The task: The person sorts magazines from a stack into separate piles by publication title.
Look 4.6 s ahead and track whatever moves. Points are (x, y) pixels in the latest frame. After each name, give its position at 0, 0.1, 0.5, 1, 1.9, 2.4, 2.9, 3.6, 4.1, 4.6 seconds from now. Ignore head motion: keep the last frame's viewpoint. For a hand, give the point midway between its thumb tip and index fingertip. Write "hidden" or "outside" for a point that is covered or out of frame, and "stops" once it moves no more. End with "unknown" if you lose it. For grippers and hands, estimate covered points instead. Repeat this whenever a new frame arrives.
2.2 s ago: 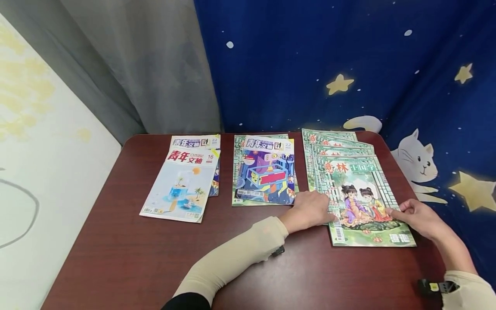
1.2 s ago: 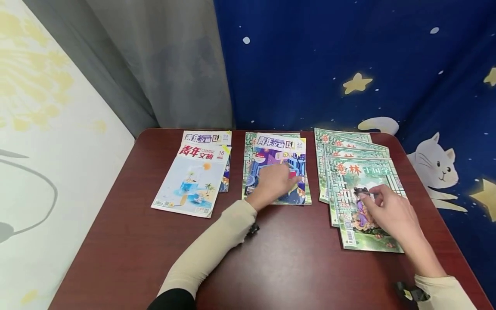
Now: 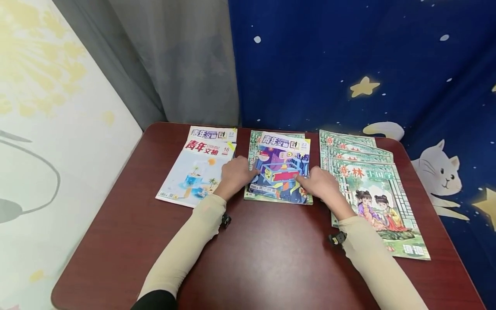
purple illustrated magazine: (280, 168) (280, 168) (281, 168) (282, 168) (284, 169) (273, 171) (232, 181) (201, 185) stops
left hand: (247, 172) (248, 172) (249, 173) (252, 174) (254, 175) (241, 173) (199, 183) (164, 197) (162, 204) (166, 191)
right hand: (299, 182) (298, 181) (298, 181) (300, 180) (304, 183) (290, 183) (254, 191) (222, 197) (221, 199) (239, 187)

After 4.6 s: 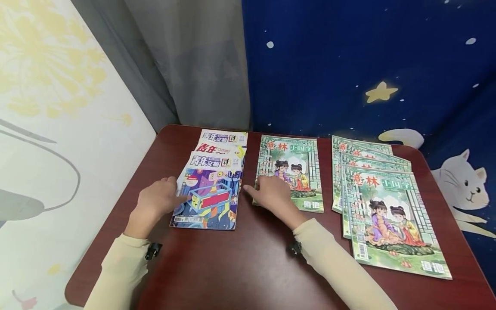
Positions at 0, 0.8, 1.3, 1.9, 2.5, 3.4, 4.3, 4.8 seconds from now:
green magazine with two girls on the cover: (290, 171) (290, 171) (290, 171) (288, 172) (288, 171) (288, 173) (300, 169) (336, 197)
left hand: (175, 193) (227, 176) (252, 177) (260, 186) (258, 182) (268, 170) (277, 162) (310, 200)
right hand: (248, 192) (302, 176) (310, 184) (308, 191) (308, 191) (308, 191) (322, 190) (369, 208)

